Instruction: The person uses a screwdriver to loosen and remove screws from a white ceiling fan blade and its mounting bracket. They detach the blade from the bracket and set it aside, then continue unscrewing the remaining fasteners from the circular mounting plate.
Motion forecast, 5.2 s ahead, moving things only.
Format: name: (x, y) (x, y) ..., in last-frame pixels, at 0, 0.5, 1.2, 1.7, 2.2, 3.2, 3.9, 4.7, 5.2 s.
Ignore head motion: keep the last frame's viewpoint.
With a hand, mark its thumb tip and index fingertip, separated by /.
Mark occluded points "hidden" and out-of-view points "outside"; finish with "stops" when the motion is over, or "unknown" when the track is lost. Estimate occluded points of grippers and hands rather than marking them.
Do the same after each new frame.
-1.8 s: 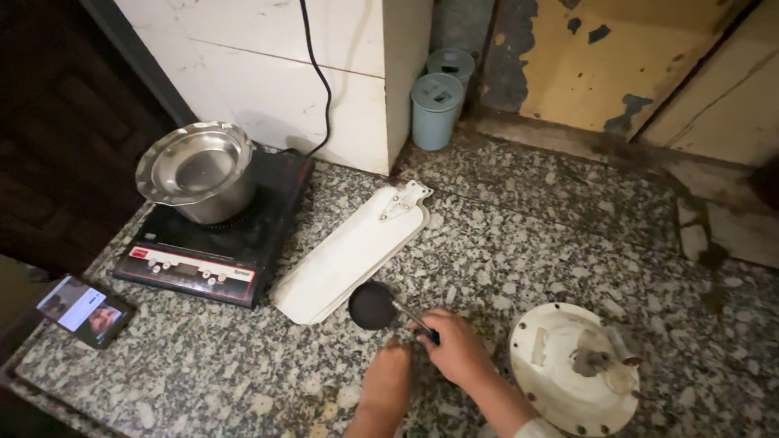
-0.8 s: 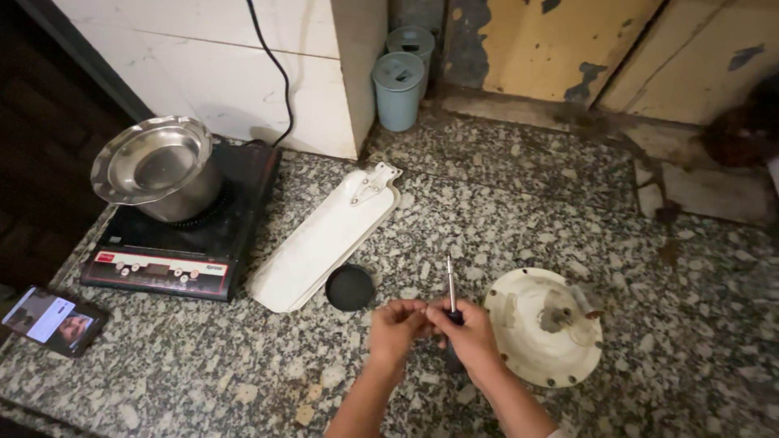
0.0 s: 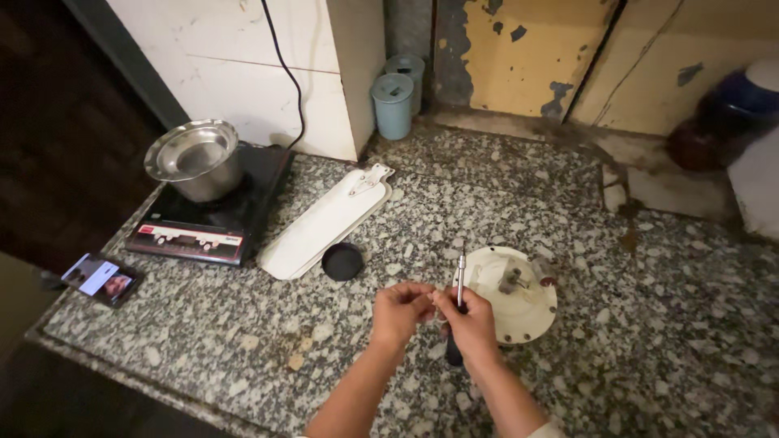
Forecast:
black-handled screwdriver: (459, 305) (480, 321) (469, 307) (486, 306) (487, 309) (486, 304) (493, 313) (485, 286) (482, 284)
small metal screw: (431, 296) (438, 296) (447, 296) hidden hidden hidden hidden (455, 287) (453, 288)
left hand: (429, 293)/(432, 292) (447, 313)/(453, 310) (445, 299)/(449, 297) (451, 289)/(452, 288) (447, 293)/(448, 292) (453, 289)/(451, 290) (449, 289)/(446, 271) (453, 293)/(457, 285) (455, 296)/(458, 284)
right hand: (437, 295)/(437, 299) (453, 312)/(453, 316) (453, 292)/(447, 301) (479, 294)/(465, 302) (477, 299)/(464, 310) (480, 299)/(465, 308) (485, 327)/(484, 309) (488, 296)/(489, 283) (487, 296)/(486, 280)

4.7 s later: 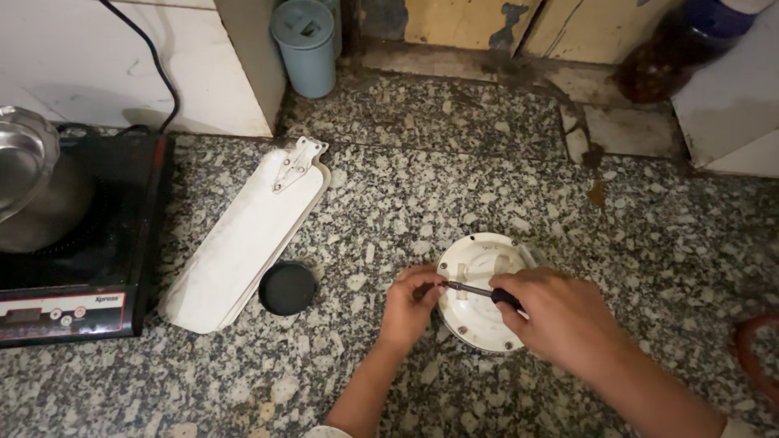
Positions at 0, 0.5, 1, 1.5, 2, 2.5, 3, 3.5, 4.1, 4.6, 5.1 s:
black-handled screwdriver: (494, 294) (490, 292) (496, 289) (503, 289) (506, 289) (505, 290) (506, 292) (505, 292) (503, 292) (496, 292) (479, 285)
left hand: (440, 291)/(443, 281) (445, 295)/(445, 280) (439, 289)/(442, 277) (435, 286)/(440, 279) (435, 282)/(438, 281) (429, 280)/(432, 276) (431, 281)/(432, 277) (433, 282)/(434, 280) (435, 282)/(431, 282) (427, 283)/(431, 273) (441, 304)/(433, 278)
right hand: (503, 309)/(497, 287) (502, 308)/(493, 284) (510, 304)/(502, 278) (514, 304)/(505, 278) (520, 305)/(511, 279) (519, 306)/(508, 281) (522, 308)/(511, 283) (522, 309)/(511, 285) (519, 308)/(509, 286) (511, 307)/(499, 280) (514, 300)/(483, 283)

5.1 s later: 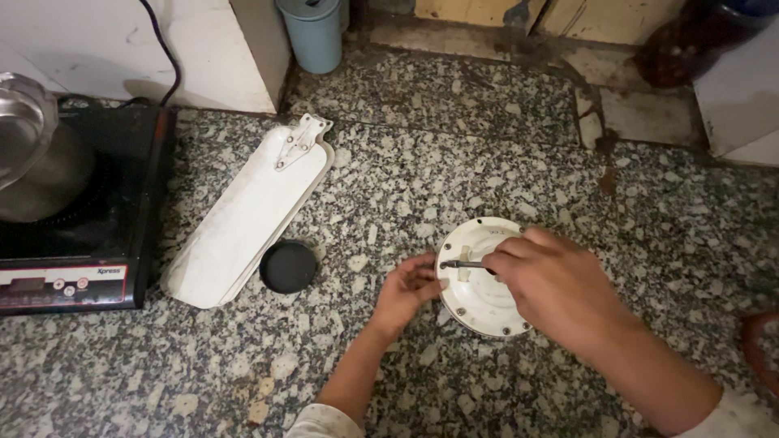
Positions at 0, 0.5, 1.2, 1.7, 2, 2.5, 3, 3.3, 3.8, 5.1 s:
black-handled screwdriver: (484, 265) (479, 265) (466, 262) (466, 262) (466, 262) (462, 259) (458, 262) (459, 264) (470, 269) (518, 274)
left hand: (443, 285)/(437, 259) (444, 285)/(438, 261) (445, 285)/(438, 261) (446, 285)/(438, 261) (445, 283)/(438, 253) (453, 289)/(440, 247) (449, 280)/(455, 253) (445, 272)/(447, 256) (447, 277)/(447, 264) (440, 277)/(447, 266)
right hand: (520, 282)/(489, 263) (515, 282)/(487, 263) (501, 272)/(472, 263) (496, 273)/(471, 264) (500, 271)/(471, 261) (469, 271)/(472, 255) (465, 269)/(477, 259) (467, 268)/(477, 258) (505, 273)/(477, 257) (528, 292)/(538, 277)

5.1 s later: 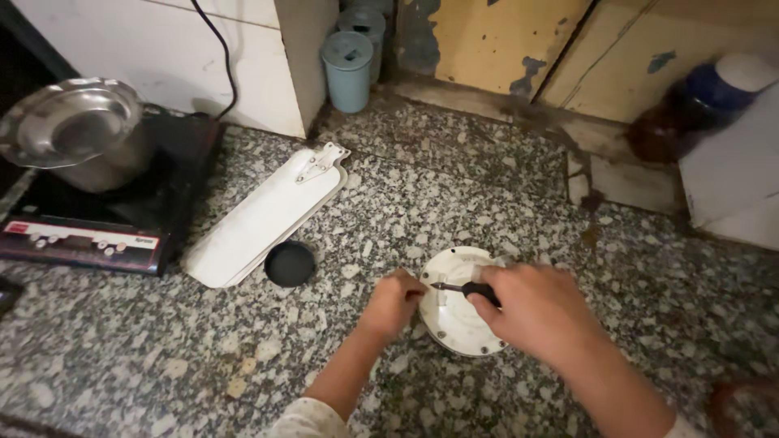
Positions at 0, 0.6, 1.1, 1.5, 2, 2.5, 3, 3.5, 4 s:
black-handled screwdriver: (470, 290) (485, 287) (459, 279) (447, 276) (446, 279) (436, 278) (417, 280) (428, 271) (442, 261)
left hand: (418, 298)/(425, 289) (420, 292)/(421, 283) (425, 297)/(423, 284) (421, 297)/(424, 284) (419, 298)/(422, 285) (419, 298)/(423, 286) (427, 304)/(426, 279) (431, 288)/(432, 279) (439, 290)/(440, 277)
right hand: (474, 305)/(488, 296) (495, 305)/(498, 283) (482, 292)/(464, 272) (484, 288)/(452, 271) (469, 296)/(457, 277) (463, 285)/(444, 265) (419, 272)/(457, 277) (421, 285)/(410, 263) (416, 279)/(445, 251)

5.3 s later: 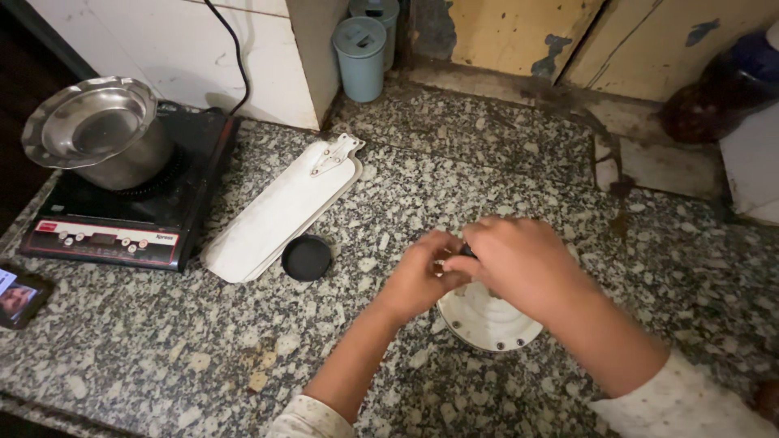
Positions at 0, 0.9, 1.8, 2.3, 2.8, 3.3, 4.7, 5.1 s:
black-handled screwdriver: (466, 251) (460, 246) (460, 250) (458, 251) (455, 258) (456, 254) (459, 272) (477, 253)
left hand: (466, 281)/(465, 254) (468, 276)/(464, 248) (463, 277)/(463, 252) (461, 278)/(460, 252) (463, 282)/(462, 258) (463, 281)/(460, 261) (452, 302)/(441, 288) (449, 303)/(439, 291)
right hand: (459, 268)/(477, 247) (453, 260)/(471, 242) (456, 266)/(463, 247) (453, 269)/(468, 251) (456, 269)/(453, 242) (456, 275)/(469, 255) (475, 286)/(477, 283) (478, 262)/(483, 254)

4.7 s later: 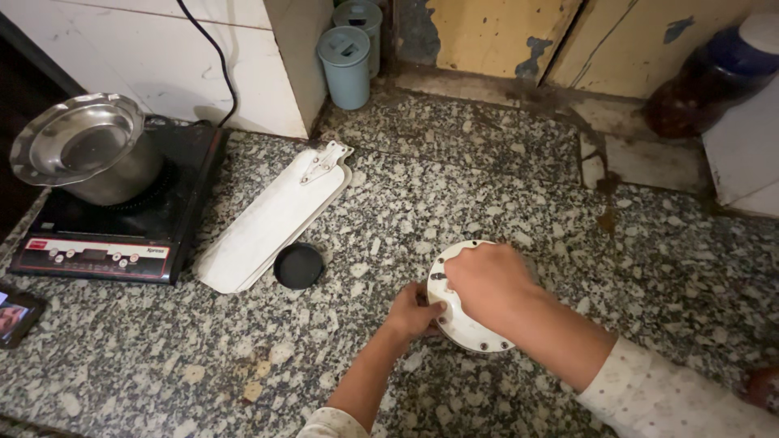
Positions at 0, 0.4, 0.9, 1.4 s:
black-handled screwdriver: (447, 275) (463, 256) (396, 277) (371, 250)
left hand: (444, 305)/(433, 291) (442, 306)/(432, 295) (382, 273)/(383, 272) (364, 254)/(362, 245)
right hand: (463, 289)/(465, 285) (464, 265)/(470, 256) (404, 296)/(392, 282) (373, 275)/(377, 252)

